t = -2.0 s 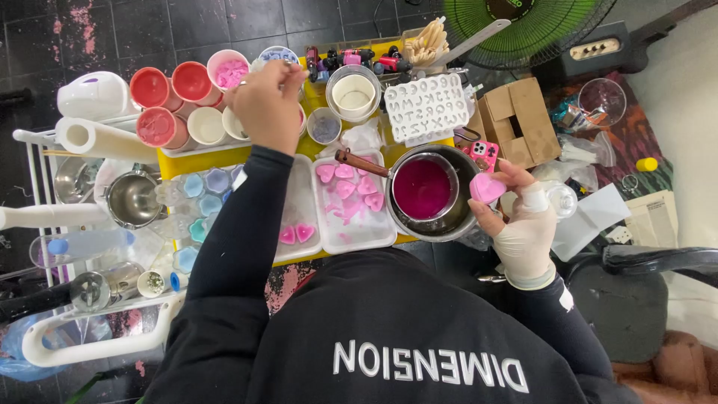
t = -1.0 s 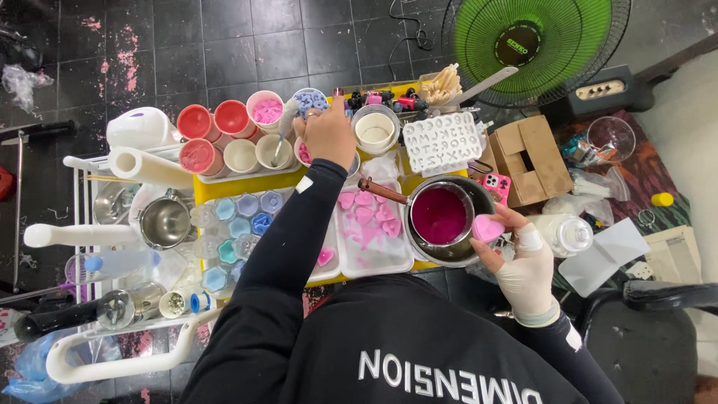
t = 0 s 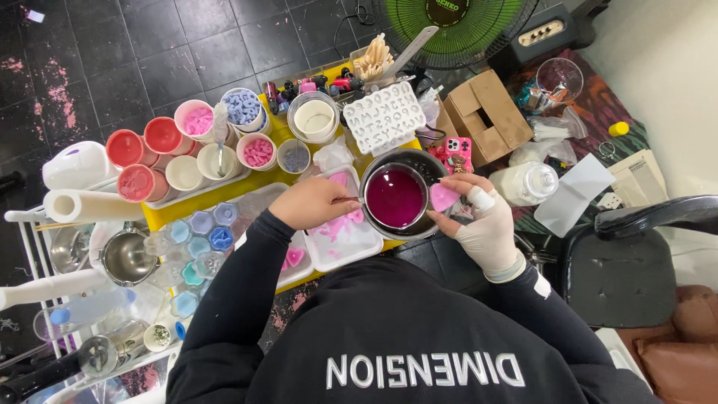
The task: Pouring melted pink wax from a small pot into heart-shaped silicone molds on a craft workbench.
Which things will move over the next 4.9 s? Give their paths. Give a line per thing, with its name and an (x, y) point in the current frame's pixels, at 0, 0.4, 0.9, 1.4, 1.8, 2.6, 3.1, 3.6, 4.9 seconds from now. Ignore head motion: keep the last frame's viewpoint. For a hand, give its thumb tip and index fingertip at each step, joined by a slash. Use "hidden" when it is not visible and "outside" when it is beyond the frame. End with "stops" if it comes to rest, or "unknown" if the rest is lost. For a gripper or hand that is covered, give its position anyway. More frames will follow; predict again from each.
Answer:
small steel pot with wooden handle: (395, 196) (393, 186) (390, 183) (392, 188) (389, 188) (371, 181) (359, 148) (364, 136) (361, 147)
pink heart-shaped silicone mold: (443, 198) (456, 190) (468, 188) (462, 189) (461, 188) (454, 192) (461, 197) (456, 196) (439, 203)
left hand: (356, 206)/(344, 207) (354, 214)/(345, 218) (345, 219)/(342, 227) (345, 222)/(344, 228) (345, 222)/(344, 226) (328, 208)/(324, 211) (314, 171)/(312, 169) (320, 167)/(319, 168) (321, 178)/(321, 178)
right hand: (431, 216)/(443, 182) (443, 210)/(462, 166) (455, 208)/(479, 163) (448, 209)/(469, 165) (447, 207)/(468, 165) (441, 210)/(462, 171) (446, 214)/(467, 175) (442, 214)/(464, 173) (430, 221)/(448, 181)

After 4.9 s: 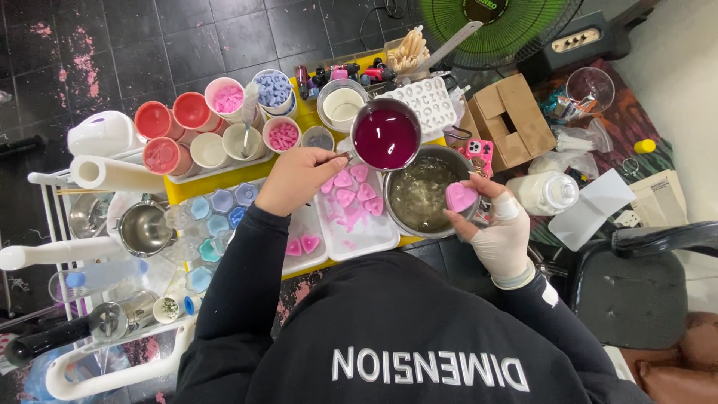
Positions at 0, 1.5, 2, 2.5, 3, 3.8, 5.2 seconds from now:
small steel pot with wooden handle: (386, 135) (330, 164) (329, 165) (331, 165) (333, 163) (331, 162) (326, 150)
pink heart-shaped silicone mold: (460, 198) (376, 208) (373, 208) (374, 207) (376, 204) (375, 203) (383, 204)
left hand: (342, 163)/(341, 163) (287, 221)/(293, 213) (287, 225)/(292, 214) (289, 227)/(291, 214) (291, 227)/(293, 214) (290, 226)/(291, 211) (284, 215)/(289, 201)
right hand: (449, 216)/(471, 176) (367, 227)/(387, 191) (364, 225)/(384, 193) (365, 225)/(384, 192) (368, 223)/(387, 191) (366, 221)/(384, 189) (375, 223)/(394, 188)

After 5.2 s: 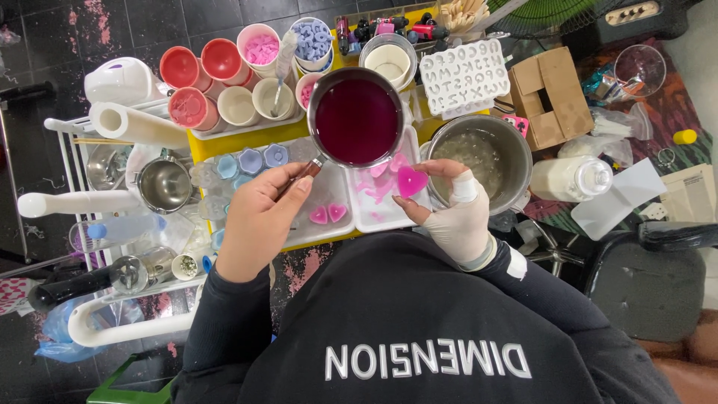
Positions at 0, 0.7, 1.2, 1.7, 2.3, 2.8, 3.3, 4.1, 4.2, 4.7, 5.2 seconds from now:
small steel pot with wooden handle: (356, 118) (454, 125) (472, 155) (460, 154) (455, 158) (458, 159) (460, 155) (458, 165) stops
pink heart-shaped silicone mold: (411, 181) (468, 190) (479, 192) (475, 190) (469, 193) (467, 195) (453, 193) (384, 209) (381, 211) (376, 212) (374, 213)
left hand: (307, 183)/(312, 170) (389, 154)/(383, 149) (415, 168)/(414, 168) (407, 168)/(403, 168) (404, 168)/(399, 168) (409, 162)/(398, 168) (401, 155)/(395, 142) (365, 211)/(372, 182) (366, 211)/(374, 182) (365, 216)/(369, 182) (363, 217)/(366, 182)
right hand: (400, 201)/(425, 165) (453, 211)/(492, 174) (462, 210)/(490, 183) (460, 212)/(482, 188) (457, 215)/(479, 193) (454, 213)/(478, 183) (439, 212)/(465, 177) (384, 230)/(391, 192) (382, 232)/(386, 194) (377, 233)/(381, 195) (369, 240)/(372, 190)

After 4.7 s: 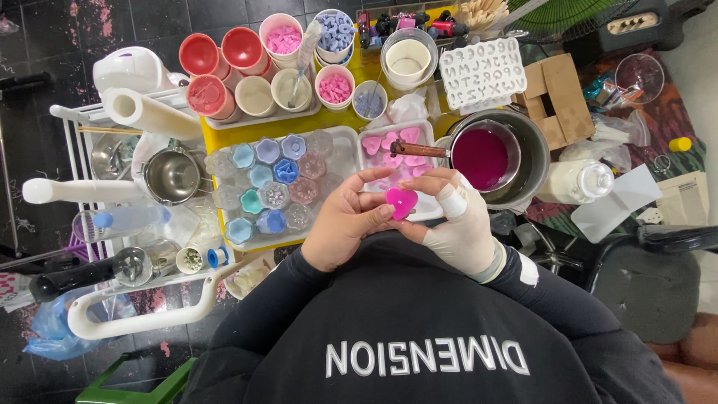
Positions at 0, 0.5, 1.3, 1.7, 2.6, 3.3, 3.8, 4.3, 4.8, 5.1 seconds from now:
pink heart-shaped silicone mold: (401, 202) (399, 203) (377, 207) (365, 206) (367, 196) (377, 191) (373, 187) (359, 177) (350, 171) (351, 173)
clear plastic flower mold: (329, 183) (329, 183) (329, 183) (329, 183) hidden hidden (315, 185) (206, 217) stops
left hand: (388, 206)/(390, 172) (386, 207)/(386, 173) (319, 188)/(325, 168) (271, 190)/(275, 170) (335, 189)/(335, 182) (343, 180)/(342, 174) (321, 204)/(302, 174) (227, 230)/(185, 207) stops
right hand: (401, 223)/(410, 183) (395, 229)/(403, 177) (374, 229)/(369, 189) (357, 226)/(355, 190) (359, 210)/(364, 183) (371, 205)/(375, 177) (366, 202)/(367, 173) (355, 192)/(350, 166) (353, 184)/(342, 160) (350, 186)/(344, 161)

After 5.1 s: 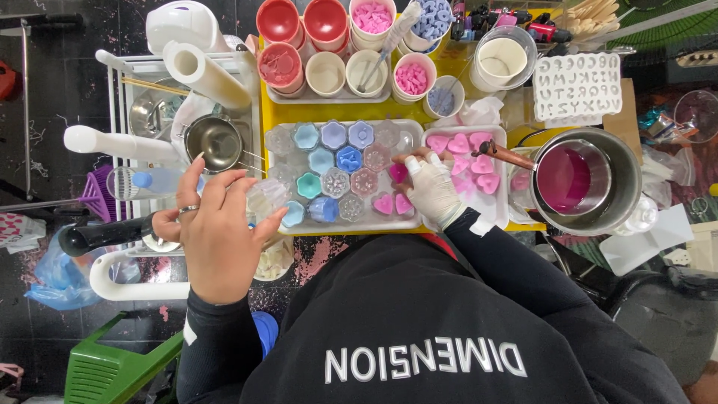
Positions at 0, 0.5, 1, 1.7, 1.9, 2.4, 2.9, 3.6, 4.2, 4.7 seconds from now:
clear plastic flower mold: (267, 198) (269, 194) (265, 192) (261, 190) (263, 189) (262, 185) (276, 180) (290, 176) (300, 173) (300, 173)
left hand: (281, 213)/(251, 185) (283, 207)/(253, 181) (277, 208)/(246, 180) (278, 205)/(247, 180) (279, 204)/(250, 178) (278, 198)/(249, 169) (290, 192)/(281, 165) (294, 191)/(275, 146) (278, 196)/(252, 144) (471, 167)/(476, 133)
right hand: (397, 187)/(397, 160) (394, 195)/(395, 164) (403, 184)/(402, 159) (398, 188)/(396, 163) (396, 193)/(394, 167) (395, 196)/(396, 167) (415, 213)/(421, 182) (448, 239)/(474, 219) (544, 219)/(565, 210) (604, 218)/(704, 152)

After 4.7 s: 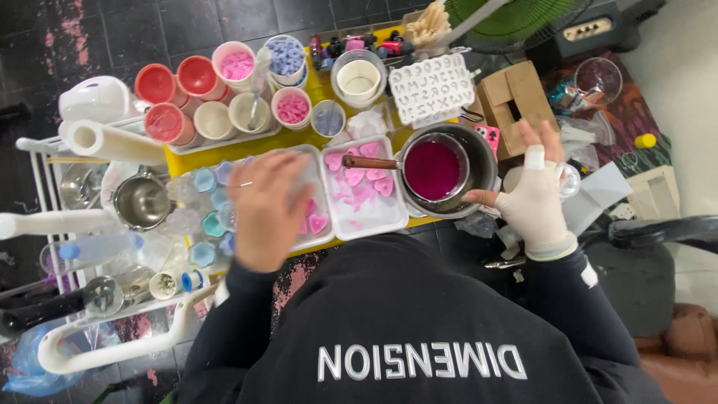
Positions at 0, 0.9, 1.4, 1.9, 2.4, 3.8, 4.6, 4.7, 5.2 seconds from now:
pink heart-shaped silicone mold: (384, 186) (384, 186) (384, 186) (384, 186) (384, 186) (379, 188) (376, 233) (382, 237) (389, 222)
left hand: (314, 187)/(304, 159) (373, 168)/(370, 164) (368, 168)/(370, 165) (376, 170)/(376, 162) (377, 170)/(374, 163) (386, 199)/(361, 190) (370, 244)/(372, 223) (378, 250)/(384, 226) (373, 219)/(401, 225)
right hand: (464, 201)/(523, 126) (455, 188)/(477, 84) (467, 182)/(468, 76) (450, 177)/(484, 73) (463, 173)/(487, 66) (467, 188)/(470, 183) (428, 213)/(429, 207) (417, 228)/(408, 201) (406, 209)/(390, 193)

